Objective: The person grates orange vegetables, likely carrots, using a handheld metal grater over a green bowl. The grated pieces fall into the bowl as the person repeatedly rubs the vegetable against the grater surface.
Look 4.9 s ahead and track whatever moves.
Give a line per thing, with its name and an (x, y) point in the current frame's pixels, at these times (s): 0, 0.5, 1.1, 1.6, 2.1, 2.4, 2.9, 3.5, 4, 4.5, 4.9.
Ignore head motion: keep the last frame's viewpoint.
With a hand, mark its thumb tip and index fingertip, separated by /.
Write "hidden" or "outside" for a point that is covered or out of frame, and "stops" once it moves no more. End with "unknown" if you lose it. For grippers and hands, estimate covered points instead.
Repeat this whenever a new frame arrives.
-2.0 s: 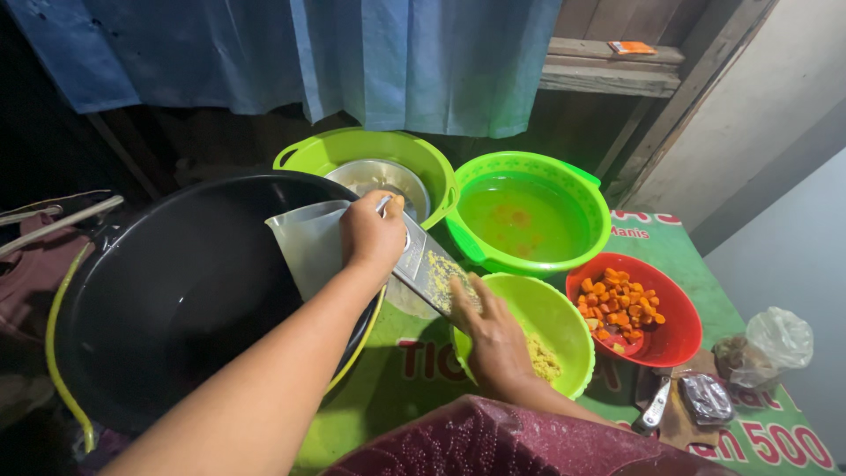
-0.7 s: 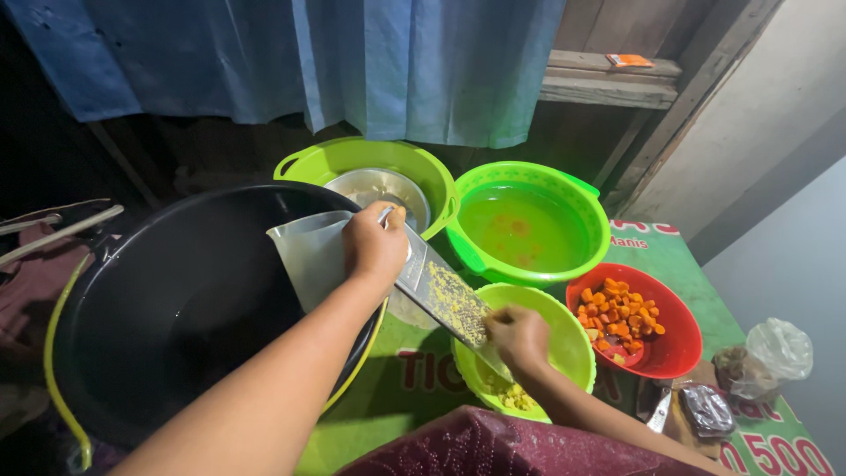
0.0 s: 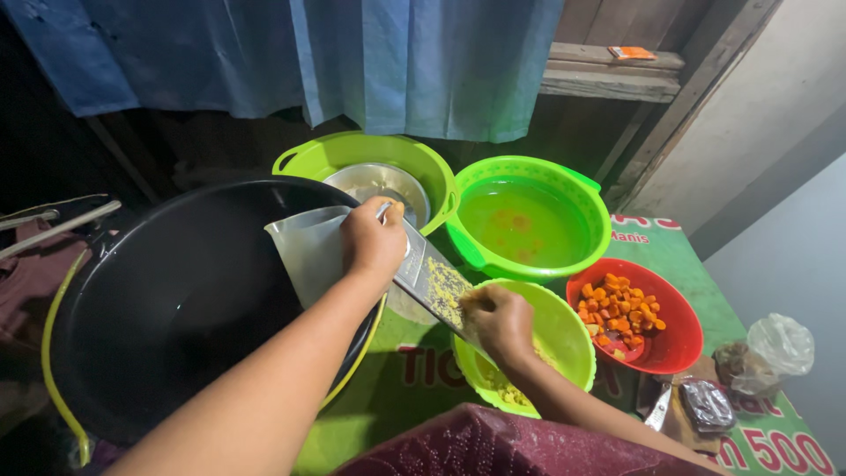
small yellowish ginger piece: (467, 300) (475, 306) (455, 289) (459, 295) (471, 300) (467, 298) (499, 324) (500, 323) (492, 318) (483, 316) (493, 320)
right hand: (472, 304)/(473, 302) (475, 311)/(477, 308) (461, 299)/(464, 298) (465, 307)/(465, 303) (472, 307)/(474, 300) (468, 304)/(472, 302) (500, 326)/(500, 321) (498, 320)/(497, 320) (493, 317)/(491, 314) (484, 317)/(483, 321) (495, 322)/(491, 320)

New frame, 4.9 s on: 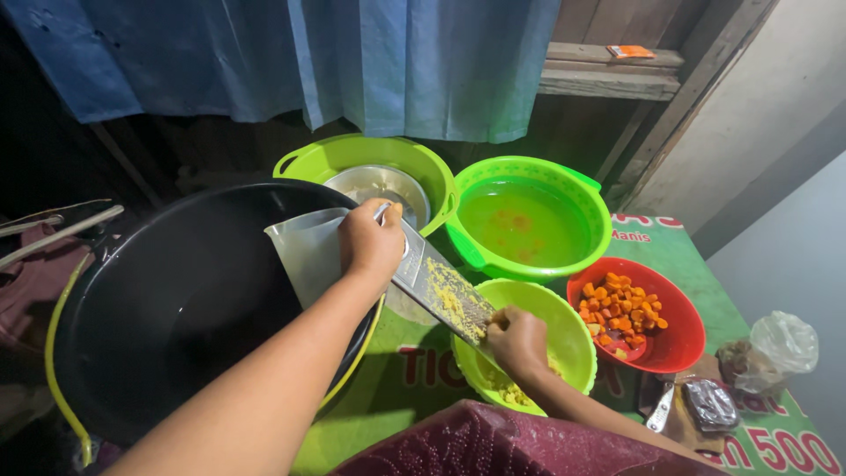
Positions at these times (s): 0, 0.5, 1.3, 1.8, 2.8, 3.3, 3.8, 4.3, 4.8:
flat metal grater: (444, 290) (445, 290) (442, 291) (442, 291) (445, 290) (420, 309) (402, 325) (403, 316) (395, 305)
small yellowish ginger piece: (493, 321) (474, 309) (470, 309) (475, 303) hidden hidden hidden hidden hidden
pale yellow ginger chunk: (620, 354) (620, 354) (620, 354) (620, 354) (620, 354) (620, 354) (579, 330) (543, 309) (511, 290)
left hand: (399, 206)/(392, 206) (398, 206)/(391, 207) (398, 207)/(392, 209) (399, 206)/(392, 208) (401, 207)/(393, 209) (371, 225)/(365, 227) (351, 245)/(352, 246) (346, 227)/(347, 227) (342, 216)/(343, 215)
right hand: (495, 323)/(491, 321) (481, 312)/(479, 312) (473, 316)/(475, 315) (473, 308)/(477, 300) (518, 365)/(509, 342) (526, 361)/(520, 348) (583, 383)/(589, 376) (593, 357)/(598, 369) (518, 308)/(519, 300)

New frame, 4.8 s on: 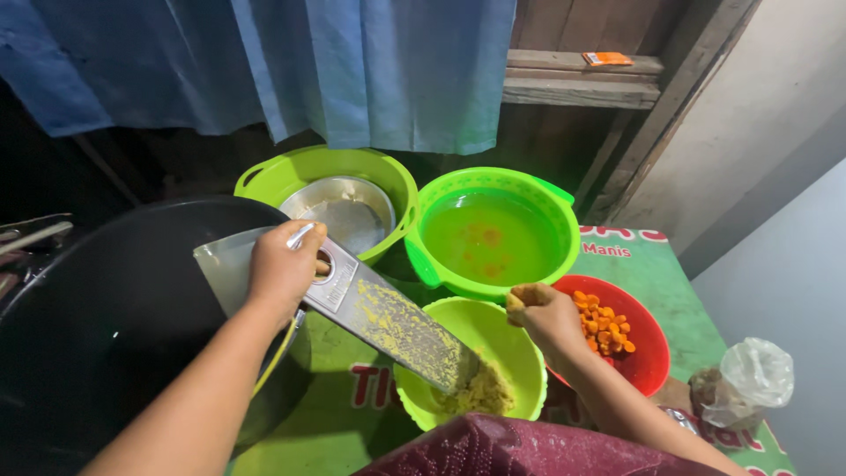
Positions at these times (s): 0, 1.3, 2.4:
flat metal grater: (387, 317) (429, 286) (437, 289)
pale yellow ginger chunk: (514, 303) (433, 282) (455, 298)
left hand: (325, 230)/(324, 228) (389, 224)/(387, 224) (390, 215)/(390, 217)
right hand: (509, 307)/(510, 299) (460, 297)/(458, 295) (474, 309)/(474, 308)

